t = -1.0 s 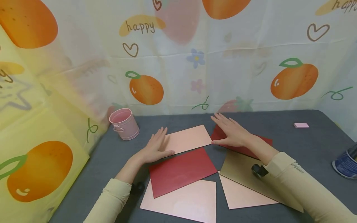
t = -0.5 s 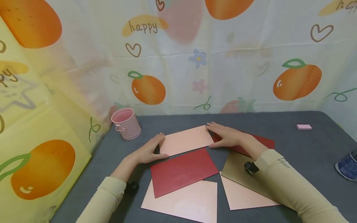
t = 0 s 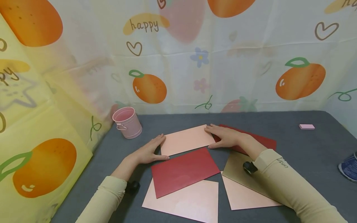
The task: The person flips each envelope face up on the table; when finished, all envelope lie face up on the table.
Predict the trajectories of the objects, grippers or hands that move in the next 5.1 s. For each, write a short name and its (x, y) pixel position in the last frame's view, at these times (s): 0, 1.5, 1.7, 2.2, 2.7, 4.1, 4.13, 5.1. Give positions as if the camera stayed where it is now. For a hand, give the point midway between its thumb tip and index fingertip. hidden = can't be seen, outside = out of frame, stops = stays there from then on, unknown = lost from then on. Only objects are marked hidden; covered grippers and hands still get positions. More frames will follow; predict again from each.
pale pink envelope: (187, 140) (186, 134) (184, 133) (182, 128) (181, 126) stops
left hand: (164, 146) (157, 139) (156, 135) (154, 127) (156, 132) stops
right hand: (203, 138) (200, 133) (200, 132) (200, 128) (200, 129) (200, 126) stops

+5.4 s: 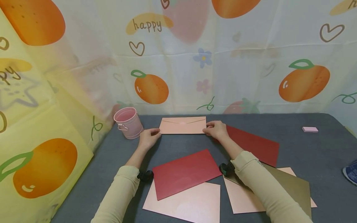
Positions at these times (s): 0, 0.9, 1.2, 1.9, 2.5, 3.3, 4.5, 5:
red envelope: (186, 173) (186, 173) (186, 173) (186, 173) (187, 173) (185, 165) (178, 147) (178, 146)
left hand: (157, 131) (160, 133) (164, 140) (170, 178) (167, 181) (161, 174) (149, 147) (148, 142)
right hand: (201, 127) (203, 126) (203, 128) (203, 161) (205, 165) (204, 159) (203, 148) (201, 143)

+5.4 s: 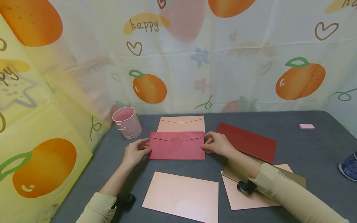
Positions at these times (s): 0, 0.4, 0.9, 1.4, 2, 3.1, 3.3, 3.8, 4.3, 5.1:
pale pink envelope: (182, 196) (182, 196) (182, 196) (182, 196) (182, 196) (182, 196) (182, 196) (182, 196) (185, 193) (183, 171)
left hand: (148, 143) (149, 145) (150, 147) (151, 148) (151, 149) (178, 186) (179, 197) (178, 196) (176, 193) (160, 166)
right hand: (199, 141) (199, 142) (199, 143) (199, 145) (199, 146) (195, 168) (195, 184) (199, 201) (199, 199) (206, 173)

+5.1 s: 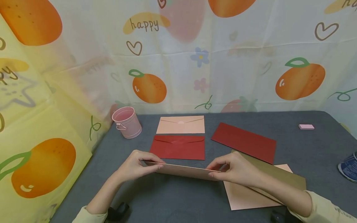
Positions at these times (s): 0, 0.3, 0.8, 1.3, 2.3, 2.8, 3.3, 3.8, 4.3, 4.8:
pale pink envelope: (183, 171) (181, 167) (172, 171) (171, 174) (171, 176) stops
left hand: (160, 166) (154, 156) (146, 152) (145, 158) (146, 161) (146, 161) (153, 158) (182, 151) (208, 140) (213, 137)
right hand: (206, 173) (202, 163) (194, 159) (195, 160) (196, 162) (196, 163) (199, 160) (224, 146) (250, 144) (256, 149)

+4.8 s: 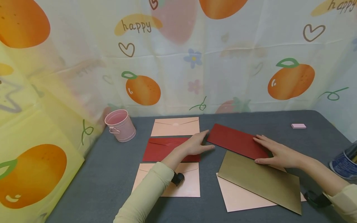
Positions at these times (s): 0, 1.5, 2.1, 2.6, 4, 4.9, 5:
dark red envelope: (238, 142) (243, 138) (240, 133) (237, 134) (232, 124) stops
left hand: (208, 138) (211, 134) (210, 130) (208, 129) (202, 126) stops
right hand: (251, 149) (252, 144) (254, 135) (256, 133) (253, 129) (250, 127) (250, 127)

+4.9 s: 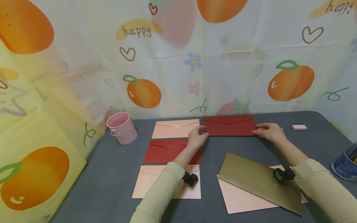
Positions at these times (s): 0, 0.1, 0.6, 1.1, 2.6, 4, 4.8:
olive gold envelope: (259, 181) (259, 181) (259, 181) (259, 181) (256, 180) (247, 160) (245, 158)
left hand: (203, 130) (204, 130) (207, 133) (208, 134) (227, 171) (214, 156) (206, 162)
right hand: (250, 129) (250, 129) (251, 129) (251, 130) (263, 186) (265, 156) (269, 160)

